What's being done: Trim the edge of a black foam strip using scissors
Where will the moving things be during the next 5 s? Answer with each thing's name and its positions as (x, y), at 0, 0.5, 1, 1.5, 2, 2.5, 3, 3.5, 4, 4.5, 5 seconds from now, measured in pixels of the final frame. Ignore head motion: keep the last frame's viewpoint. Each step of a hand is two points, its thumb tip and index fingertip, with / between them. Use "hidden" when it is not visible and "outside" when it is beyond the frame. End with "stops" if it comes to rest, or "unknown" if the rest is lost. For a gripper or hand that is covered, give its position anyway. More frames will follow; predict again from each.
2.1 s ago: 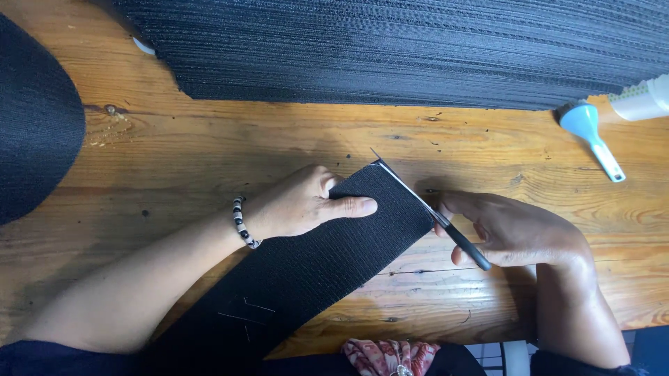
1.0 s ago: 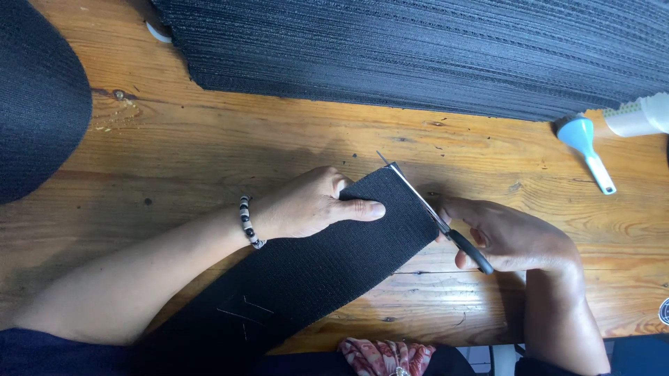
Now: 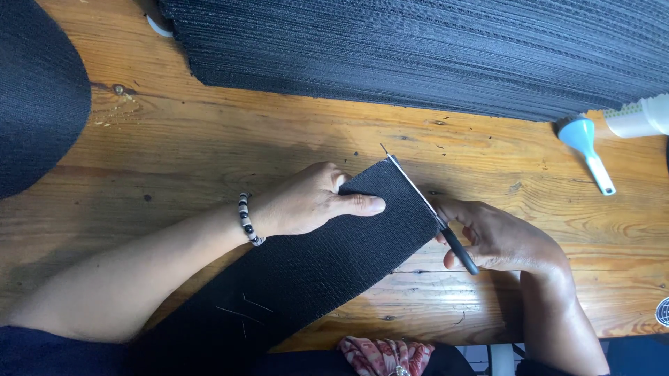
black-handled scissors: (437, 217) (433, 214) (432, 216) (431, 214) (428, 215) (425, 212) (424, 211) stops
left hand: (382, 208)/(319, 200) (381, 207)/(322, 195) (382, 216)/(326, 202) (381, 213)/(327, 201) (381, 213)/(356, 221) (380, 210)/(352, 221) (380, 211)/(349, 218) (380, 209)/(345, 214) (381, 210)/(344, 213) (383, 209)/(342, 209) (383, 210)/(340, 207)
right hand: (453, 263)/(443, 243) (441, 265)/(444, 240) (446, 265)/(430, 240) (431, 267)/(436, 236) (419, 267)/(425, 235) (415, 261)/(423, 234) (414, 258)/(421, 233) (417, 251)/(427, 230) (413, 252)/(427, 230) (415, 249)/(426, 231) (411, 243)/(421, 228)

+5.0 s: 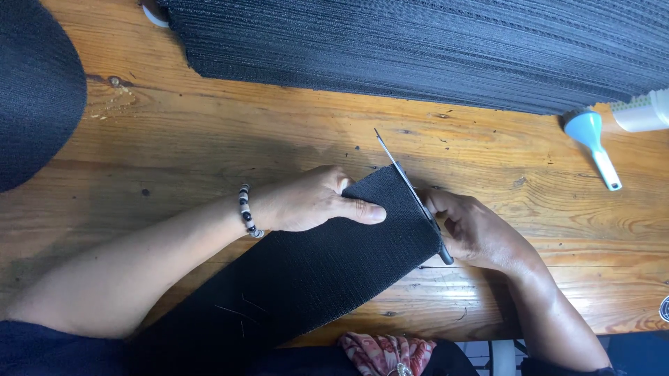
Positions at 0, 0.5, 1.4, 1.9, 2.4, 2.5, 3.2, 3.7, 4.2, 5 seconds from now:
black-handled scissors: (422, 205) (419, 202) (452, 173) (444, 178) (442, 175) (439, 175) (456, 183) (450, 208) (443, 215) (435, 212)
left hand: (385, 206)/(340, 202) (385, 207)/(338, 200) (384, 202)/(337, 209) (394, 196)/(361, 206) (376, 205)/(386, 193) (373, 207)/(384, 194) (379, 193)/(357, 198) (380, 200)/(339, 202) (381, 206)/(337, 205) (382, 208)/(337, 206)
right hand: (413, 239)/(422, 224) (421, 240)/(433, 230) (415, 212)/(421, 170) (411, 204)/(430, 187) (418, 211)/(435, 190) (418, 212)/(434, 190) (443, 231)/(449, 206) (461, 251)/(455, 238) (460, 249)/(454, 242) (453, 256)/(452, 240)

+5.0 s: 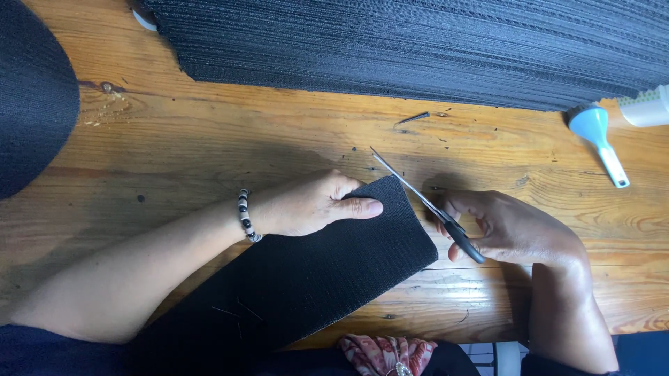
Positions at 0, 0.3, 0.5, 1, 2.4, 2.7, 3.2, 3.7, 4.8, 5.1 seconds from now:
right hand: (453, 256)/(452, 240) (449, 250)/(453, 241) (449, 251)/(453, 240) (449, 253)/(459, 238) (450, 238)/(450, 243) (451, 248)/(451, 242) (452, 240)/(453, 242) (448, 246)/(452, 242) (454, 249)/(455, 239) (447, 250)/(453, 241)

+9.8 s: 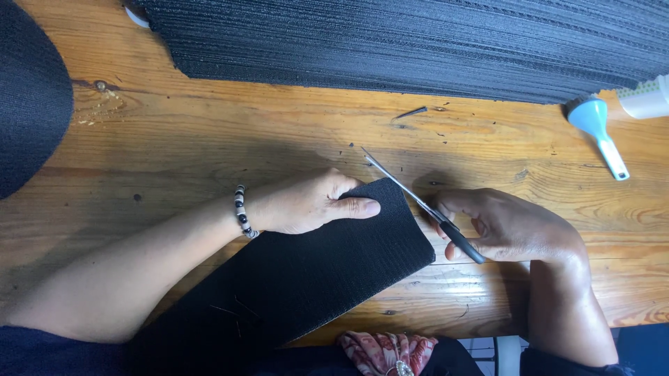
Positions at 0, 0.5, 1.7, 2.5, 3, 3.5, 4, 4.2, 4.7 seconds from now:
black-handled scissors: (429, 210) (427, 206) (423, 202) (421, 200) (419, 201) (425, 199) (444, 189) (461, 161) (456, 159)
left hand: (376, 209)/(329, 207) (375, 205)/(331, 207) (374, 209)/(329, 208) (374, 213)/(325, 207) (374, 218)/(327, 211) (374, 219)/(331, 218) (375, 209)/(332, 208) (373, 186)/(329, 189) (384, 175)/(374, 171)
right hand: (448, 255)/(450, 240) (438, 255)/(449, 236) (440, 254)/(450, 232) (438, 253)/(452, 230) (439, 256)/(453, 233) (439, 239)/(450, 228) (454, 229)/(450, 212) (455, 211)/(456, 193) (445, 204)/(457, 182)

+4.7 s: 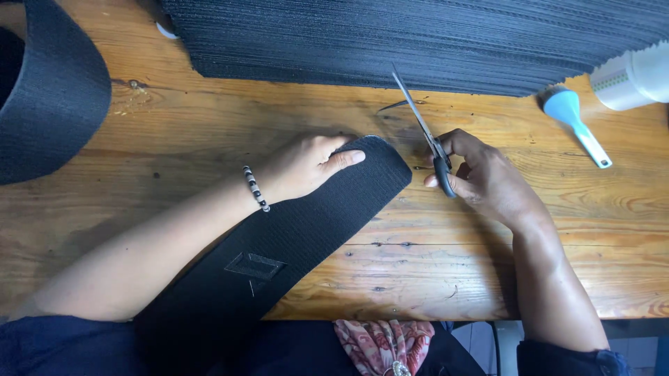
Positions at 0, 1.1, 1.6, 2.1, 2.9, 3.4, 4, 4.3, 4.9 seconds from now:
black-handled scissors: (431, 141) (417, 142) (419, 133) (444, 130) (399, 168) (398, 168) (399, 165) (399, 166) (403, 161)
left hand: (362, 149)/(357, 151) (357, 142)/(356, 135) (349, 136)/(339, 141) (327, 133)/(319, 129) (320, 129)/(307, 122) stops
right hand: (422, 180)/(435, 163) (410, 174)/(416, 166) (404, 163)/(414, 162) (421, 158)/(429, 161) (384, 205)/(399, 191) (384, 205)/(402, 191) (387, 203)/(406, 192) (387, 203)/(409, 194) (390, 193)/(405, 196)

